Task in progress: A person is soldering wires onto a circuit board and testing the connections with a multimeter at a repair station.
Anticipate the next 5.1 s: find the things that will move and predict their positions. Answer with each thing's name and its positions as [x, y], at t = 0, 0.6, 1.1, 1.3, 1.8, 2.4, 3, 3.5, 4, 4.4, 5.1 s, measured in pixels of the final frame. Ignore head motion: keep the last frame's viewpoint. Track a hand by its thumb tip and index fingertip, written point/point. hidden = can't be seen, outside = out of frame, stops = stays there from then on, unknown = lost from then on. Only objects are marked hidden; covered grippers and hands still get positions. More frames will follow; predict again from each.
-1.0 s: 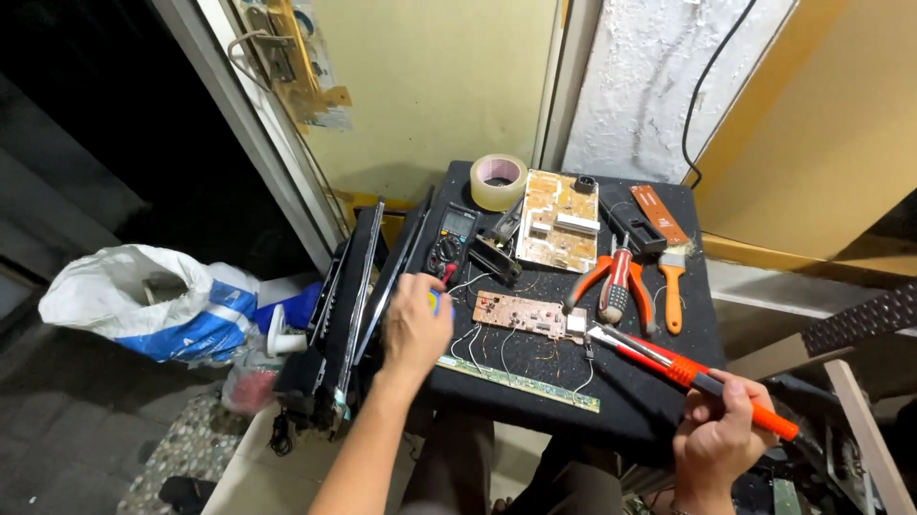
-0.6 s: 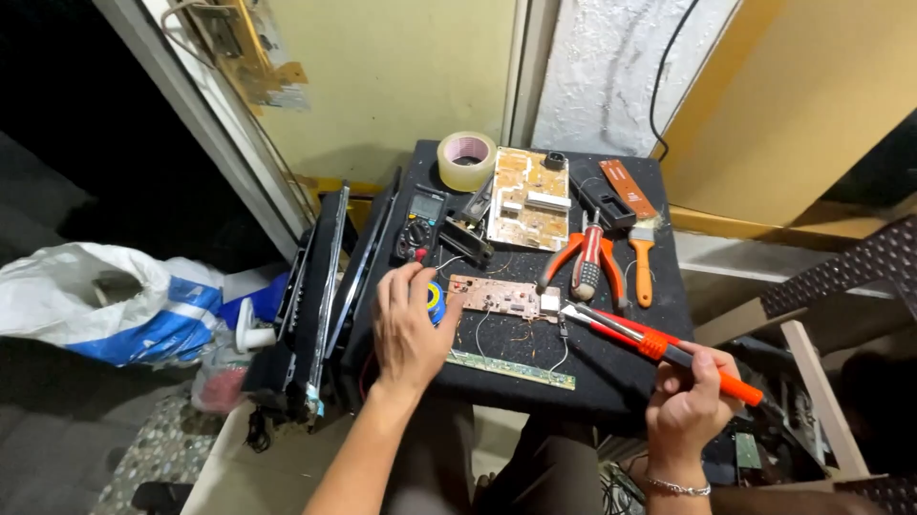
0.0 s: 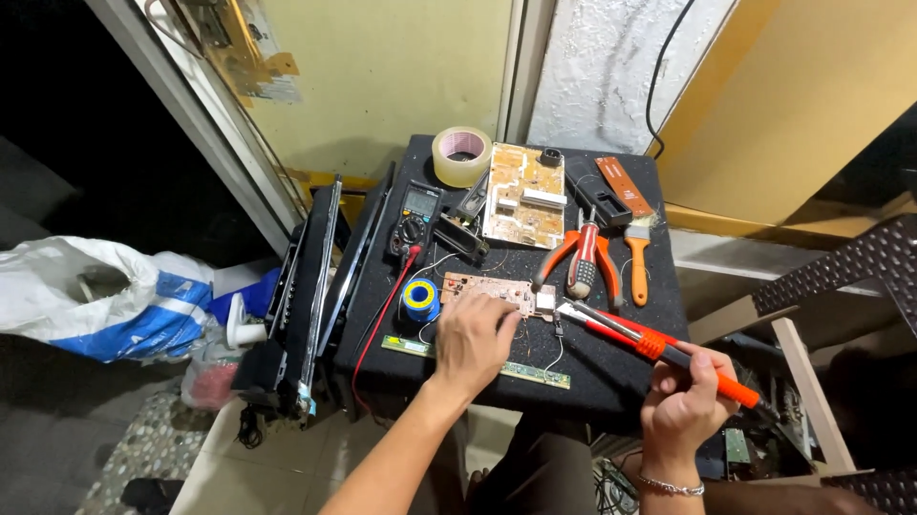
orange and black soldering iron: [669, 353] [667, 354] [668, 354] [668, 355] [666, 355] [662, 354] [661, 354] [663, 350] [609, 302] [588, 308] [583, 309]
left hand: [520, 314]/[514, 314] [471, 318]/[469, 328] [466, 323]/[461, 325] [457, 321]/[450, 329] [447, 312]/[446, 323] [458, 312]/[452, 319] [479, 299]/[476, 309] [491, 301]/[485, 311] stops
right hand: [702, 354]/[681, 358] [700, 355]/[681, 359] [702, 356]/[683, 359] [701, 355]/[684, 360] [699, 357]/[683, 362] [696, 356]/[679, 359] [695, 356]/[674, 360] [695, 351]/[676, 353] [633, 294]/[619, 291] [611, 297]/[600, 296] [603, 299]/[592, 299]

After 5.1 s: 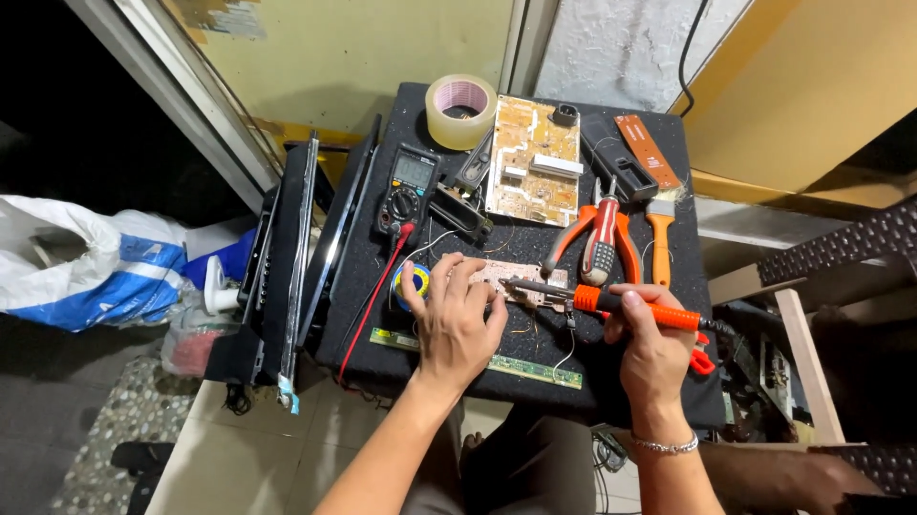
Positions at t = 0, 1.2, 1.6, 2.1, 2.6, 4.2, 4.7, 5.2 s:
orange and black soldering iron: [603, 302] [603, 303] [607, 303] [622, 302] [691, 299] [742, 316] [758, 330] [614, 184]
left hand: [495, 292]/[488, 301] [495, 295]/[488, 302] [495, 293]/[488, 302] [496, 295]/[488, 302] [498, 300]/[486, 308] [556, 465]/[564, 435] unknown
right hand: [629, 292]/[614, 289] [626, 293]/[613, 290] [634, 295]/[618, 291] [651, 294]/[633, 289] [733, 308]/[722, 302] [771, 358]/[770, 332] [798, 373]/[786, 360] [660, 212]/[615, 190]

